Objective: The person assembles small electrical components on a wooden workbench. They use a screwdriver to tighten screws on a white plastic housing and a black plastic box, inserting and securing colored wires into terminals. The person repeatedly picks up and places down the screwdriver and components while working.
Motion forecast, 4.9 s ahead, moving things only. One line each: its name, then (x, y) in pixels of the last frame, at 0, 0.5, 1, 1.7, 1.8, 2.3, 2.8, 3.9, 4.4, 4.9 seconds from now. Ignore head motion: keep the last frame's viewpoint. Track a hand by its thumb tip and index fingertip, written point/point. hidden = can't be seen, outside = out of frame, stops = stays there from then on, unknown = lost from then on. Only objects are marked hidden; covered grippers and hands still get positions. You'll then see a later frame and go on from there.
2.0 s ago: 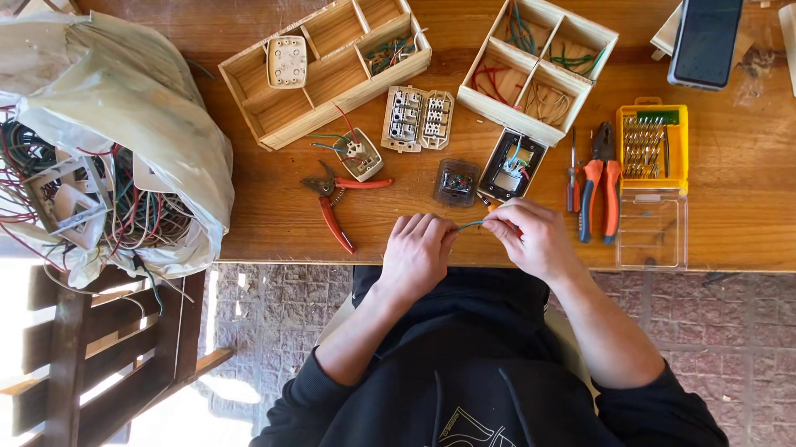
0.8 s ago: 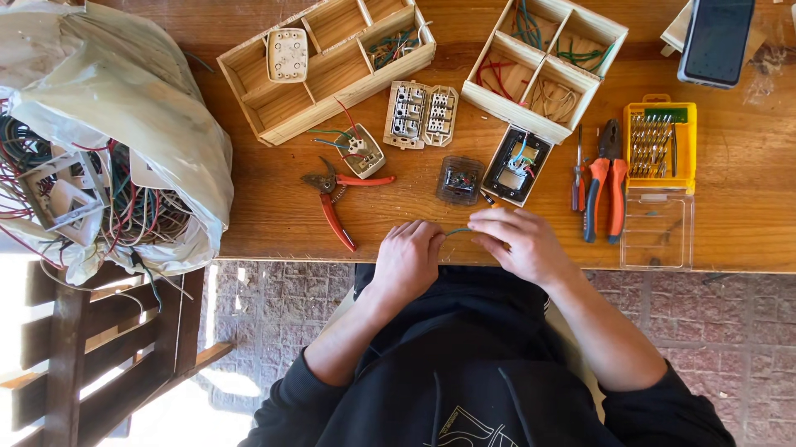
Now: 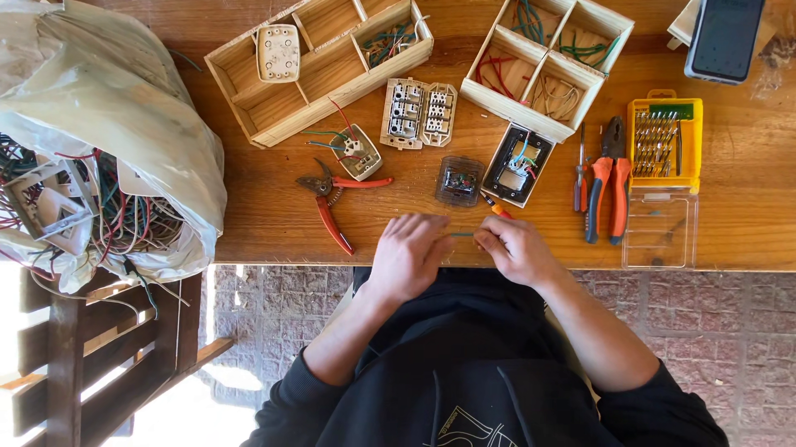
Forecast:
short green wire: (460, 235) (463, 237) (455, 235) (435, 164) (432, 155) (432, 165) (427, 165) (433, 165) (413, 163) (428, 172)
orange and red screwdriver: (498, 210) (498, 210) (498, 210) (509, 219) (510, 221) (495, 227) (497, 213) (482, 210) (507, 211) (489, 197)
left hand: (453, 237)/(450, 223) (456, 237)/(455, 235) (461, 239)/(465, 228) (438, 201)/(432, 146) (444, 202)/(445, 147) (450, 210)/(443, 160) (458, 206)/(439, 156) (457, 207)/(448, 159) (429, 193)/(434, 159) (433, 196)/(425, 172)
right hand: (475, 231)/(480, 247) (470, 234)/(470, 234) (468, 236)/(463, 256) (503, 232)/(512, 219) (506, 233)/(515, 224) (499, 235)/(502, 230) (494, 219)/(500, 211) (482, 215)/(490, 211) (498, 216)/(506, 208) (479, 203)/(487, 196)

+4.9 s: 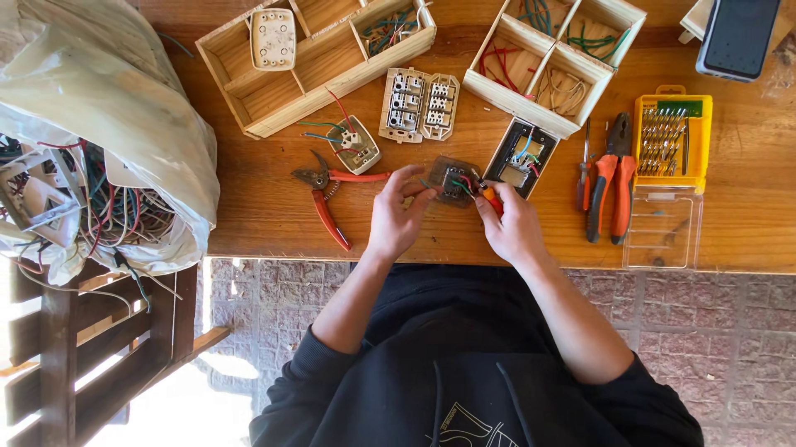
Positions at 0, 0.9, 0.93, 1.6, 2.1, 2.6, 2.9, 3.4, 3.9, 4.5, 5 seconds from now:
short green wire: (426, 168) (451, 184) (451, 184) (454, 188) (432, 182) (454, 233) (453, 231) (450, 231) (456, 242) (455, 230) (459, 229)
orange and red screwdriver: (489, 195) (489, 199) (489, 199) (487, 199) (494, 205) (485, 237) (485, 235) (490, 228) (487, 245) (482, 236) (482, 236)
left hand: (431, 192)/(423, 167) (452, 185)/(448, 180) (452, 185)/(449, 180) (455, 189)/(451, 186) (430, 191)/(428, 177) (452, 240)/(446, 222) (441, 235)/(447, 243) (433, 235)/(431, 234) (447, 243)/(451, 243) (449, 233)/(449, 234) (451, 237)/(451, 233)
right hand: (478, 199)/(486, 193) (477, 201)/(481, 191) (477, 202)/(480, 191) (475, 202)/(480, 191) (483, 211)/(490, 203) (457, 235)/(453, 229) (465, 229)/(465, 229) (469, 223)/(473, 229) (459, 241)/(464, 239) (457, 228)/(461, 228) (458, 230)/(463, 231)

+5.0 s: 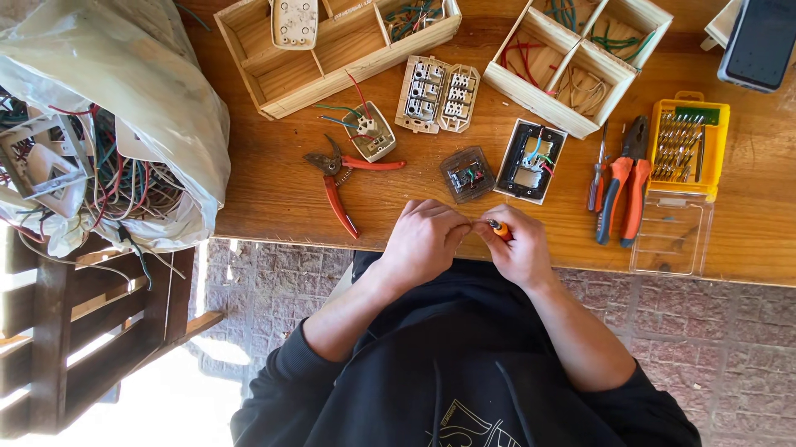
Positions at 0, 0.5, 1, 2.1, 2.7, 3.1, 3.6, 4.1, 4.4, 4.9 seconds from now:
short green wire: (474, 222) (470, 215) (467, 213) (467, 183) (469, 181) hidden hidden hidden (458, 182) (463, 183)
orange and red screwdriver: (500, 230) (518, 225) (509, 219) (494, 210) (495, 212) (496, 211) (496, 210) (495, 209) stops
left hand: (465, 229)/(465, 226) (460, 228)/(463, 220) (473, 218)/(479, 207) (459, 186)/(464, 183) (458, 185)/(467, 181) (460, 183)/(469, 178) (464, 186)/(472, 184) (457, 183)/(463, 182) stops
right hand: (473, 223)/(478, 224) (490, 212)/(492, 215) (485, 208)/(485, 212) (482, 205)/(483, 203) (483, 206)/(482, 202) (485, 204)/(482, 203) (487, 204)/(485, 203) (485, 203)/(486, 203) (483, 199)/(498, 189) (483, 200)/(492, 185)

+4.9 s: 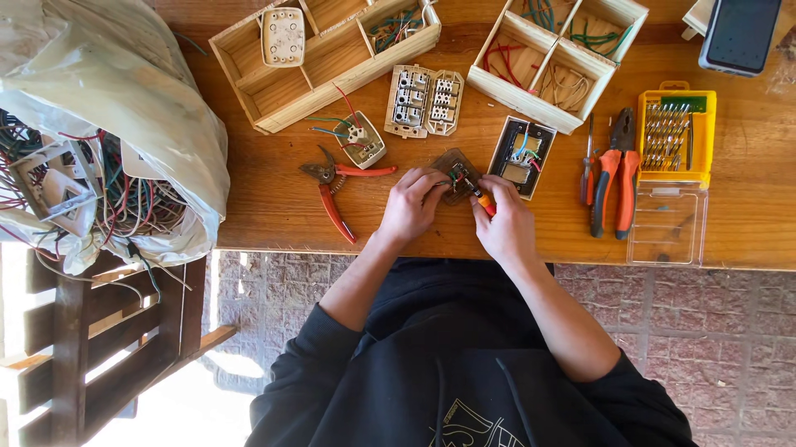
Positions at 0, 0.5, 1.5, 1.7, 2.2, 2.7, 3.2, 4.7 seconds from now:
right hand: (472, 199)/(480, 184) (476, 195)/(478, 182) (487, 210)/(497, 195) (481, 212)/(485, 197) (473, 211)/(490, 194) (478, 206)/(485, 210) (478, 208)/(488, 208) (473, 214)/(493, 197)

